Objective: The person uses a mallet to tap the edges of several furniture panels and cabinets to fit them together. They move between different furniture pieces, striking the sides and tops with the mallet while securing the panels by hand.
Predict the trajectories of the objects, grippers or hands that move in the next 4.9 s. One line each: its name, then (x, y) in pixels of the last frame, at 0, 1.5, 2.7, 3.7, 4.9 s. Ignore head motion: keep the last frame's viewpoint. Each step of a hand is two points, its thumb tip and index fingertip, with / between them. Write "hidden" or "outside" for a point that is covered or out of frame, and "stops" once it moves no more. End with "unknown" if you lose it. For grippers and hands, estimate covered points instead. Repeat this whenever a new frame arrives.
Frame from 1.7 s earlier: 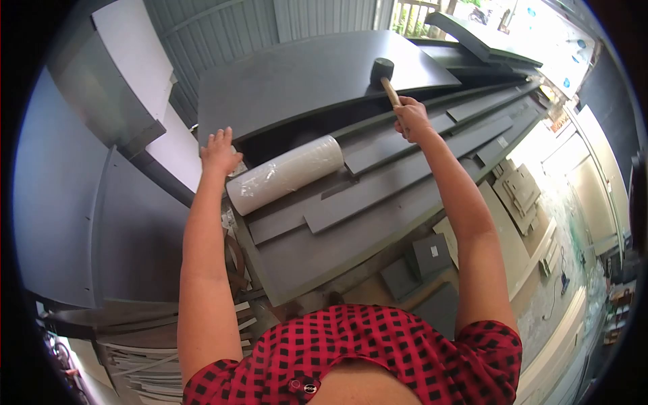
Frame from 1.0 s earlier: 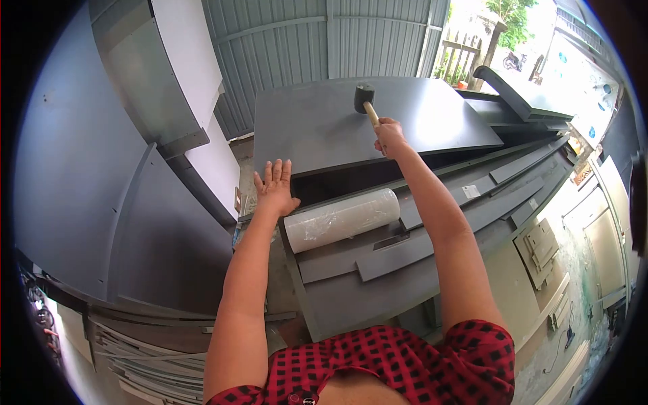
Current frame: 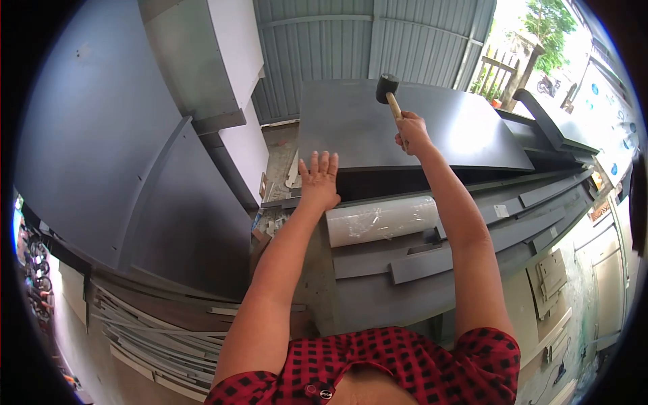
black rubber mallet with wooden handle: (393, 105) (153, 202) (125, 237) (151, 180) (165, 152)
left hand: (337, 198)/(333, 155) (99, 257)/(95, 258) (98, 251)/(107, 250) (103, 246)/(107, 250) (102, 247)/(107, 250)
right hand: (398, 122)/(398, 112) (177, 222)/(176, 205) (145, 252)/(143, 241) (161, 193)/(163, 183) (172, 165)/(174, 156)

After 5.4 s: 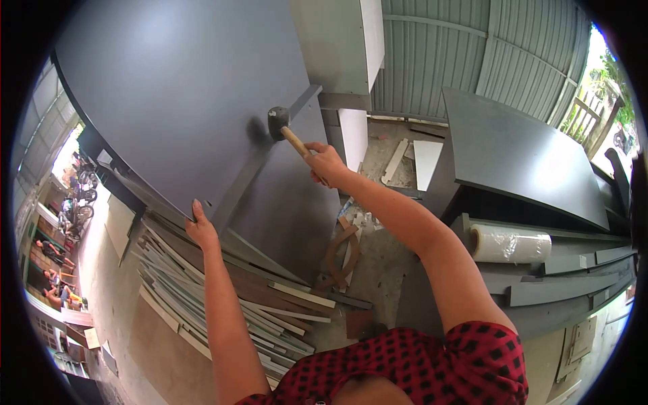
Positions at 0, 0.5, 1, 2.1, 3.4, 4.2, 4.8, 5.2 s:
black rubber mallet with wooden handle: (292, 140) (378, 167) (381, 136) outside outside outside (357, 7) (375, 31)
left hand: (195, 202)/(197, 203) (203, 201)/(201, 204) (199, 202)/(200, 203) (196, 208)/(194, 209) (197, 198)/(189, 210) (205, 162)/(169, 174) (357, 26)/(343, 22) (376, 46)/(372, 46)
right hand: (307, 158)/(305, 146) (364, 136)/(362, 143) (375, 117)/(375, 126) (375, 12)/(372, 17) outside outside (353, 22)/(350, 28) (368, 43)/(362, 42)

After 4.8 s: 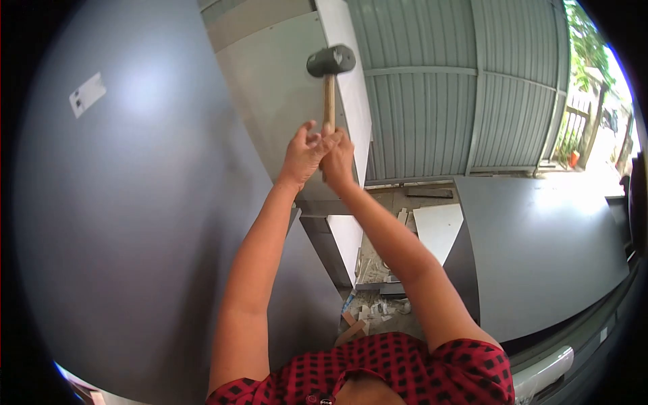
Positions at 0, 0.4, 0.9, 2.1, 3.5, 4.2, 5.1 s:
black rubber mallet with wooden handle: (330, 94) (362, 127) (357, 140) (368, 188) (383, 153) (378, 149) (372, 96)
left hand: (334, 137)/(312, 123) (365, 154)/(361, 154) (361, 164)/(356, 165) (368, 205)/(359, 207) (354, 112)/(349, 88) stops
right hand: (326, 125)/(323, 134) (354, 153)/(345, 149) (350, 163)/(340, 163) (361, 201)/(352, 202) (381, 158)/(374, 166) (377, 153)/(371, 160) (373, 103)/(366, 111)

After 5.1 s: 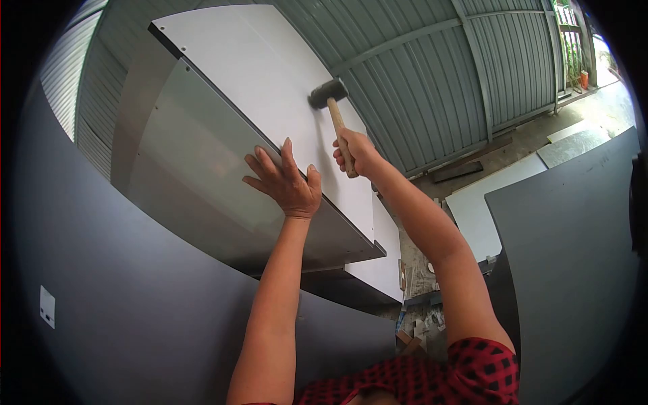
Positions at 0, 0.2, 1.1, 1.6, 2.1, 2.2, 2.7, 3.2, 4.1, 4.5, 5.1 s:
black rubber mallet with wooden handle: (335, 116) (312, 83) (305, 59) (489, 142) (520, 207) (519, 207) (542, 194) (590, 189) (616, 168) (618, 171) (623, 172)
right hand: (340, 127)/(336, 143) (318, 95)/(313, 114) (313, 68)/(314, 87) (505, 161)/(507, 175) (542, 230)/(544, 242) (541, 232)/(544, 245) (561, 222)/(561, 234) (599, 212)/(597, 227) (618, 181)/(618, 196) (620, 183)/(620, 195) (622, 184)/(623, 193)

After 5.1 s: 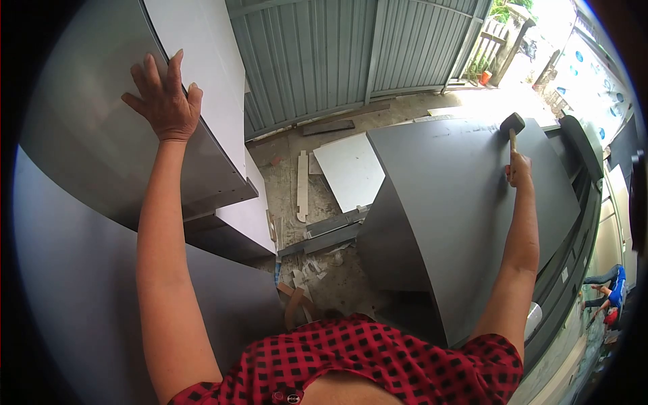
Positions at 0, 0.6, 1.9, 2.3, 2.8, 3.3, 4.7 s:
black rubber mallet with wooden handle: (513, 141) (373, 34) (251, 84) (226, 2) outside (170, 17) (145, 303)
left hand: (194, 80)/(182, 50) (195, 81)/(180, 50) (194, 82)/(177, 54) (193, 82)/(176, 56) (191, 84)/(176, 54) (181, 252)/(128, 220) unknown
right hand: (512, 149)/(512, 156) (377, 54)/(369, 65) (250, 92)/(247, 98) (227, 12)/(221, 21) (215, 14)/(211, 23) (182, 74)/(167, 81) (186, 324)/(176, 310)

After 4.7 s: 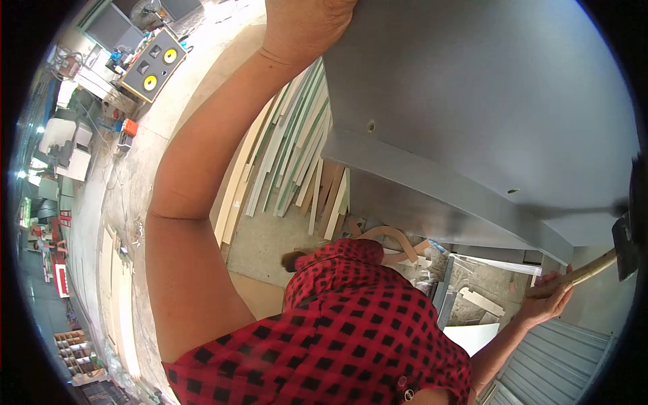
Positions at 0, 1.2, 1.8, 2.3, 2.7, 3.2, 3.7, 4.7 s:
black rubber mallet with wooden handle: (599, 264) (373, 124) (224, 186) (235, 249) (210, 258) (143, 259) (113, 203) (171, 25)
left hand: outside outside outside outside (219, 146)/(230, 128) (159, 188)/(163, 183) (154, 184)/(158, 181) (146, 48)/(151, 41)
right hand: (568, 283)/(570, 264) (307, 173)/(348, 156) (198, 212)/(231, 207) (209, 255)/(231, 252) (190, 263)/(208, 262) (140, 261)/(151, 261) (113, 211)/(121, 211) (168, 35)/(172, 35)

